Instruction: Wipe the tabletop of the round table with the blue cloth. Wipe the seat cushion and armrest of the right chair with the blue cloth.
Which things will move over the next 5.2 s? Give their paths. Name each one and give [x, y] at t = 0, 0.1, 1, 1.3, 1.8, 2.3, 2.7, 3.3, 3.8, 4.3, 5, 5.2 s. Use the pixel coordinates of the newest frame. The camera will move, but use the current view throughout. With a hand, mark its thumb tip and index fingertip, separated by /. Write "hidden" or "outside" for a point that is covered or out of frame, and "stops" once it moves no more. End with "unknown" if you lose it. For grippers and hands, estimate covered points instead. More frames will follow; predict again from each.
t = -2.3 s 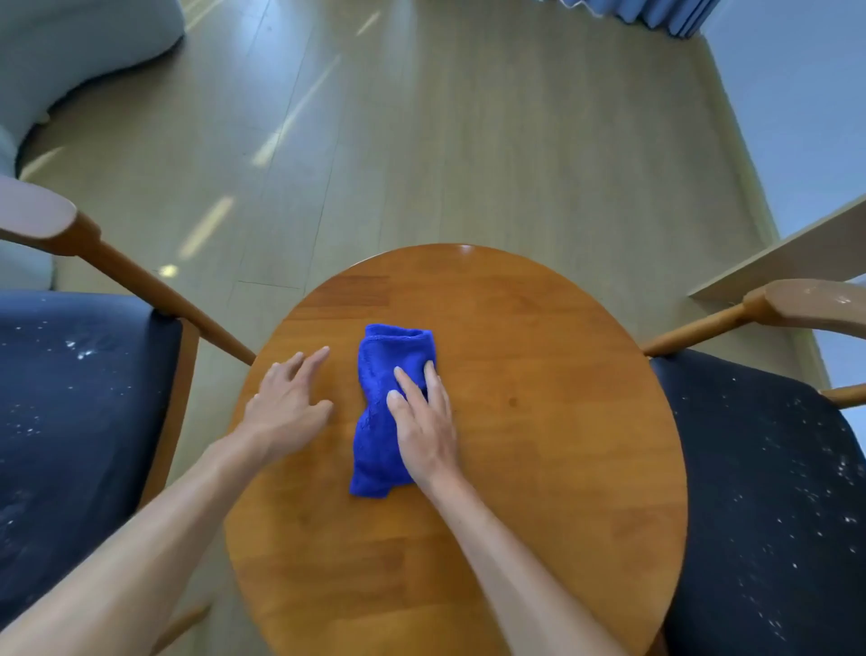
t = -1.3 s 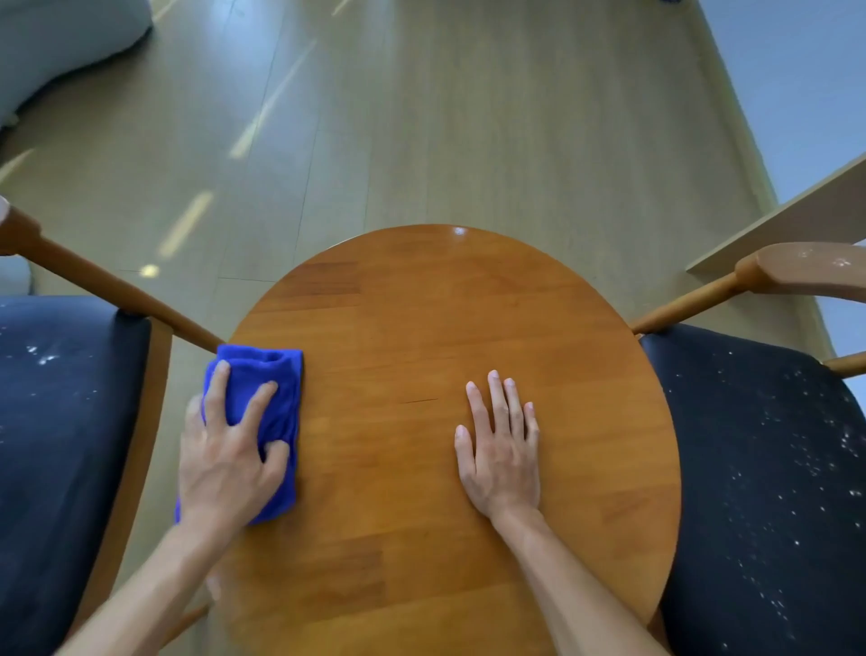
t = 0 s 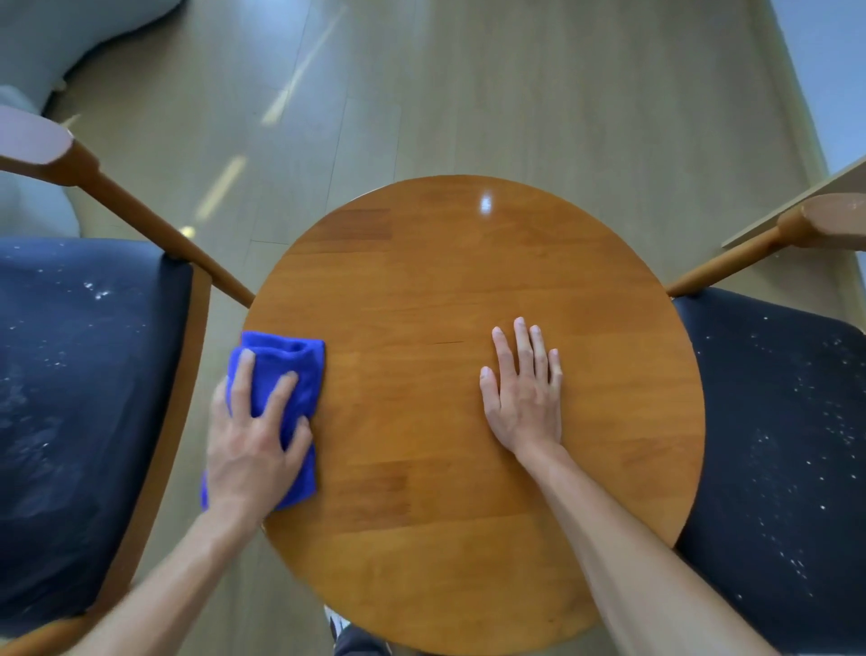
blue cloth: [271, 419] [330, 489] [588, 548] [689, 443] [497, 550] [495, 555] [496, 553] outside hidden hidden hidden hidden
left hand: [301, 415]/[286, 380] [359, 491]/[353, 452] [455, 501]/[406, 411] [458, 498]/[406, 407] [414, 492]/[406, 416] [450, 499]/[430, 454] [472, 505]/[463, 492] outside unknown
right hand: [490, 369]/[501, 331] [488, 368]/[499, 329] [553, 567]/[554, 516] [658, 400]/[700, 378] [455, 568]/[488, 484] [508, 587]/[550, 522] [486, 577]/[533, 498] outside/[850, 586] unknown

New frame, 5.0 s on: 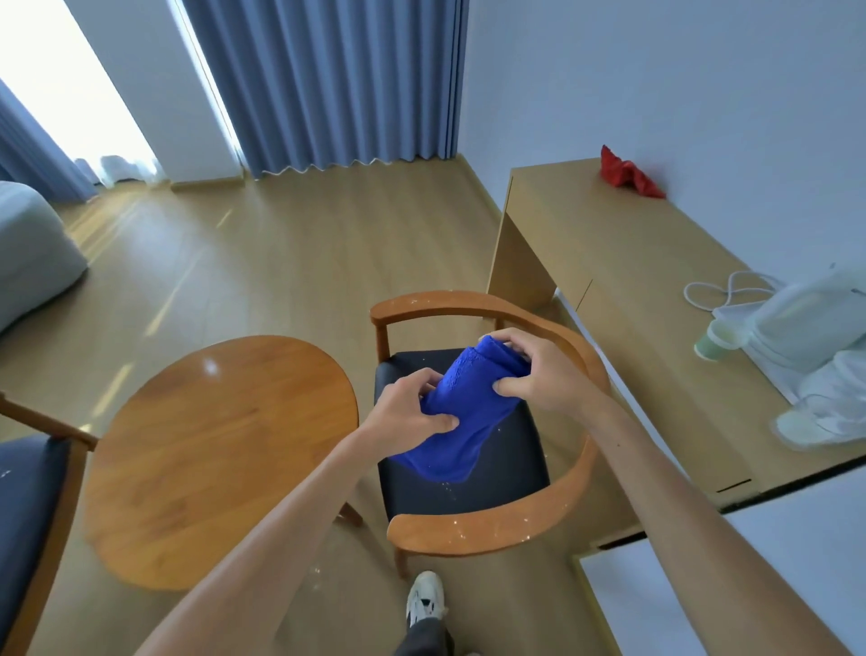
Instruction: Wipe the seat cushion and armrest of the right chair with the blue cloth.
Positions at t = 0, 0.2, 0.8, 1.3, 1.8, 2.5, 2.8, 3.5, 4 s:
blue cloth: [460, 408] [477, 395] [501, 361] [508, 382] [450, 375] [426, 372] [431, 375] [502, 373] [464, 357]
left hand: [456, 417]/[453, 388] [469, 402]/[469, 375] [491, 360]/[499, 338] [497, 376]/[500, 357] [417, 401]/[410, 390] [396, 387]/[390, 378] [404, 384]/[395, 368] [421, 390]/[405, 366] [420, 392]/[405, 367]
right hand: [493, 385]/[477, 345] [511, 380]/[487, 335] [512, 362]/[496, 332] [506, 381]/[500, 368] [461, 377]/[459, 369] [402, 378]/[410, 356] [420, 380]/[417, 366] [490, 367]/[500, 352] [455, 350]/[458, 341]

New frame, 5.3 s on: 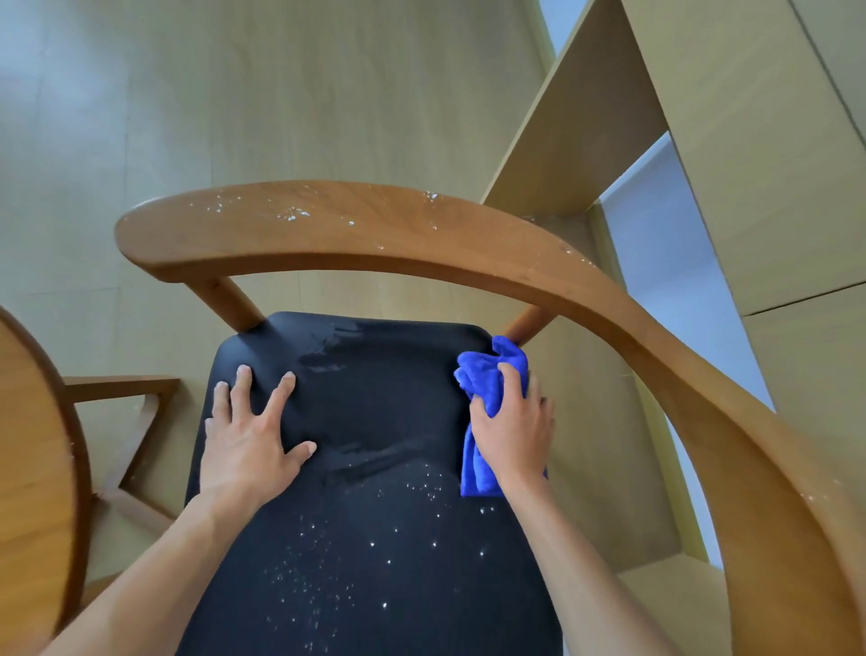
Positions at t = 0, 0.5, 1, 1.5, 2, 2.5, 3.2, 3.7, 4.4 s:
blue cloth: [492, 413] [372, 364] [473, 402] [359, 451] [296, 523] [291, 485] [260, 596] [300, 449] [344, 558]
left hand: [315, 432]/[286, 364] [314, 436]/[279, 365] [304, 473]/[265, 398] [241, 464]/[262, 394] [281, 465]/[274, 414] [358, 562]/[333, 524] [292, 637]/[281, 648] [343, 520]/[333, 474] [301, 487]/[302, 431]
right hand: [483, 402]/[502, 373] [346, 365]/[361, 322] [465, 410]/[472, 369] [380, 465]/[338, 437] [295, 570]/[295, 493] [398, 439]/[398, 396] [397, 439]/[397, 397] [396, 440]/[396, 398] [318, 641]/[316, 573]

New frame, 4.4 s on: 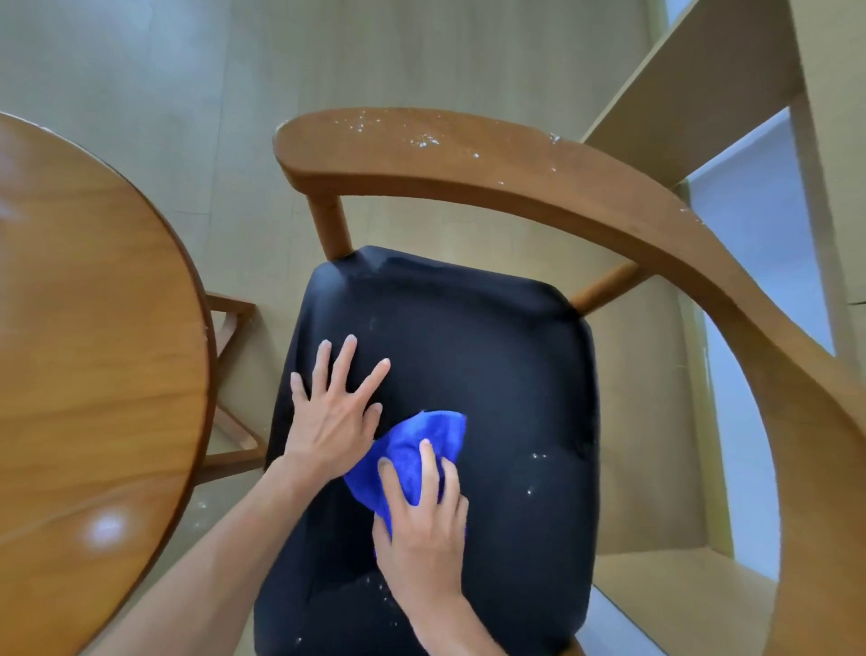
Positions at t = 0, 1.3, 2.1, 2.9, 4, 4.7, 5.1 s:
blue cloth: [409, 471] [566, 467] [532, 543] [321, 607] [456, 332] [438, 379] [399, 478]
left hand: [378, 403]/[382, 355] [393, 454]/[380, 363] [355, 465]/[356, 398] [354, 465]/[357, 398] [353, 481]/[334, 411] [331, 485]/[313, 424] [469, 572]/[432, 481]
right hand: [381, 532]/[384, 478] [540, 481]/[570, 432] [568, 606]/[522, 554] [326, 636]/[290, 621] [442, 328]/[467, 296] [437, 405]/[438, 362] [498, 438]/[504, 403]

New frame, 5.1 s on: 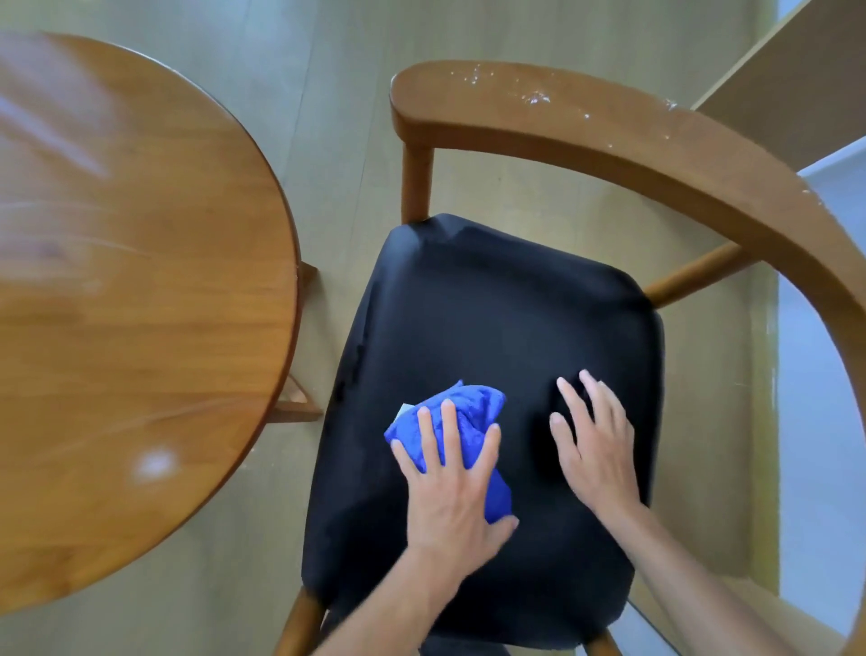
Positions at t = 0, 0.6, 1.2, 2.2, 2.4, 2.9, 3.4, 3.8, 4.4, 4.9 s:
blue cloth: [453, 440] [438, 385] [377, 386] [440, 481] [439, 477] [444, 565] outside hidden hidden hidden
left hand: [515, 539]/[485, 448] [438, 427]/[437, 387] [383, 426]/[379, 387] [387, 501]/[391, 486] [422, 561]/[402, 494] [437, 552]/[413, 548] unknown
right hand: [558, 414]/[565, 384] [544, 425]/[563, 388] [544, 424]/[565, 388] [483, 515]/[469, 467] [477, 542]/[422, 481] [459, 642]/[486, 490] outside/[837, 582] unknown

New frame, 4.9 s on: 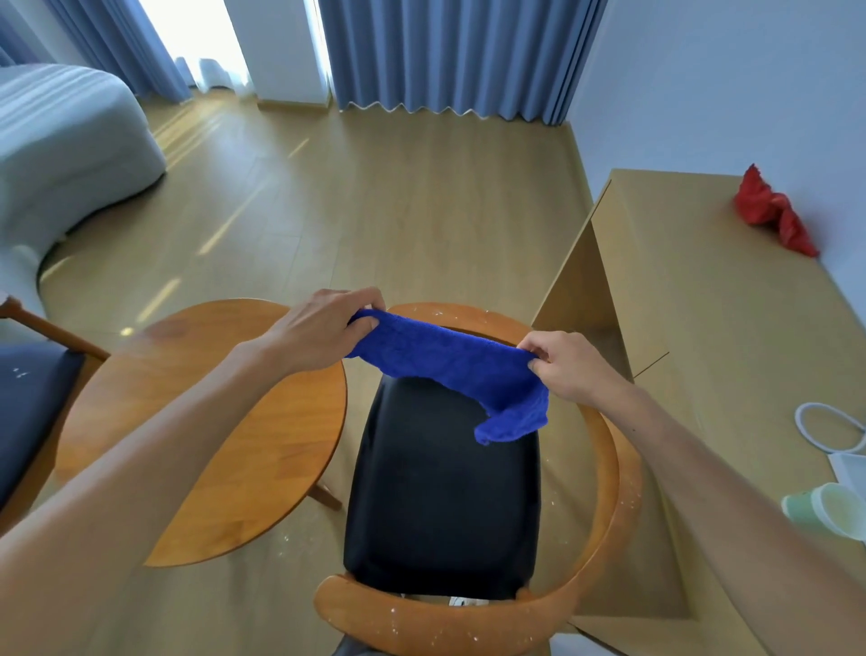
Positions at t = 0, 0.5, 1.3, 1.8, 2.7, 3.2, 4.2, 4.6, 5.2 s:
blue cloth: [453, 365] [439, 371] [435, 375] [464, 412] [488, 397] [474, 390] [485, 388] [471, 422] [447, 469]
left hand: [367, 313]/[381, 320] [388, 289]/[409, 301] [348, 338]/[348, 352] [452, 380]/[455, 385] [435, 367]/[452, 354] [448, 362]/[447, 352] [456, 383]/[466, 353] [466, 413]/[466, 397] [409, 472]/[409, 465]
right hand: [532, 356]/[514, 362] [536, 403]/[528, 398] [520, 367]/[532, 386] [464, 369]/[471, 391] [521, 369]/[485, 363] [516, 366]/[486, 358] [510, 378]/[487, 353] [491, 424]/[478, 382] [465, 444]/[461, 421]

